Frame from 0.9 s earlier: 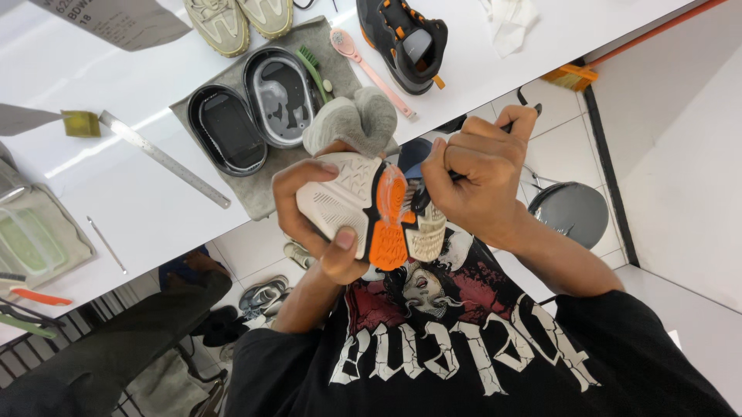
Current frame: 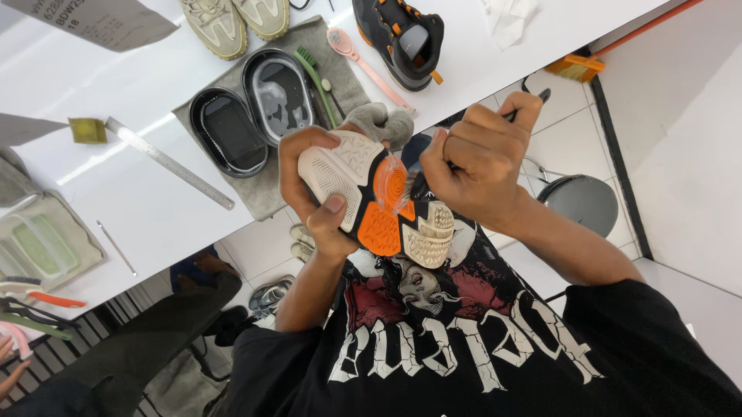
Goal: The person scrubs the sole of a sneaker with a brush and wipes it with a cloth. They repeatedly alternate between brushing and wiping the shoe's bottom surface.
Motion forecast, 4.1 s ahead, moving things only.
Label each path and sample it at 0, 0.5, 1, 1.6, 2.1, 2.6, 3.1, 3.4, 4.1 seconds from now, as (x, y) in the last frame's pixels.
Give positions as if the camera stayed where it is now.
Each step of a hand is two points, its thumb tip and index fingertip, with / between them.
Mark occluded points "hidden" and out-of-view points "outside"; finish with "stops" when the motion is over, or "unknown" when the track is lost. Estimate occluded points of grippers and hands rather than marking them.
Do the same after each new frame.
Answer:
sneaker with orange and cream sole: (378, 203) (384, 205) (392, 205) (401, 214) (405, 215) (407, 212) (408, 212) (404, 215) (387, 215)
black scrubbing brush: (478, 145) (480, 158) (485, 143) (482, 150) (490, 145) (487, 148) (515, 110) (544, 119) (479, 70)
grey wiping cloth: (380, 123) (383, 124) (390, 124) (402, 138) (417, 139) (421, 140) (438, 135) (443, 151) (448, 152)
left hand: (344, 200)/(335, 154) (353, 204)/(347, 157) (362, 204)/(357, 155) (378, 214)/(373, 161) (381, 203)/(378, 151) (389, 202)/(388, 143) (385, 165)/(409, 127) (381, 165)/(404, 125) (350, 173)/(388, 123)
right hand: (448, 129)/(467, 182) (450, 143)/(468, 197) (452, 139)/(480, 190) (449, 149)/(483, 192) (457, 139)/(485, 184) (452, 149)/(469, 187) (462, 127)/(493, 168) (483, 123)/(516, 174) (509, 89)/(476, 95)

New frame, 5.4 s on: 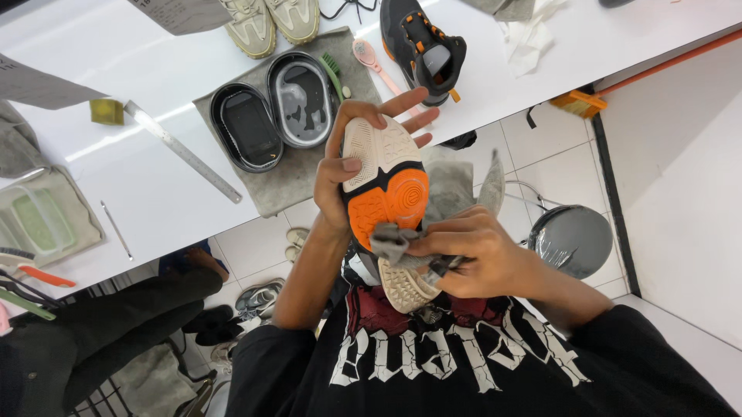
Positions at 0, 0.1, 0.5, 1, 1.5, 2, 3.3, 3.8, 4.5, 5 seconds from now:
sneaker with orange and cream sole: (388, 206) (390, 210) (391, 209) (394, 208) (397, 207) (403, 208) (402, 203) (405, 207) (399, 215) (377, 232)
black scrubbing brush: (446, 264) (464, 265) (503, 192) (501, 224) (596, 168) (489, 172) (473, 174) (452, 208) (469, 240) (540, 210)
grey wiping cloth: (446, 203) (444, 218) (451, 207) (443, 232) (496, 122) (441, 161) (431, 162) (428, 166) (431, 189) (454, 179)
left hand: (364, 172)/(381, 139) (367, 176)/(386, 141) (368, 175)/(388, 136) (371, 171)/(391, 133) (378, 166)/(395, 126) (395, 156)/(409, 125) (393, 144)/(402, 114) (394, 145)/(402, 118) (391, 223)/(374, 172) (323, 177)/(357, 136)
right hand: (414, 276)/(409, 260) (431, 283)/(422, 273) (457, 200)/(457, 192) (454, 231)/(459, 228) (527, 131)/(543, 134) (433, 184)/(426, 191) (434, 174)/(417, 172) (438, 186)/(425, 165) (426, 224)/(419, 199) (492, 188)/(478, 189)

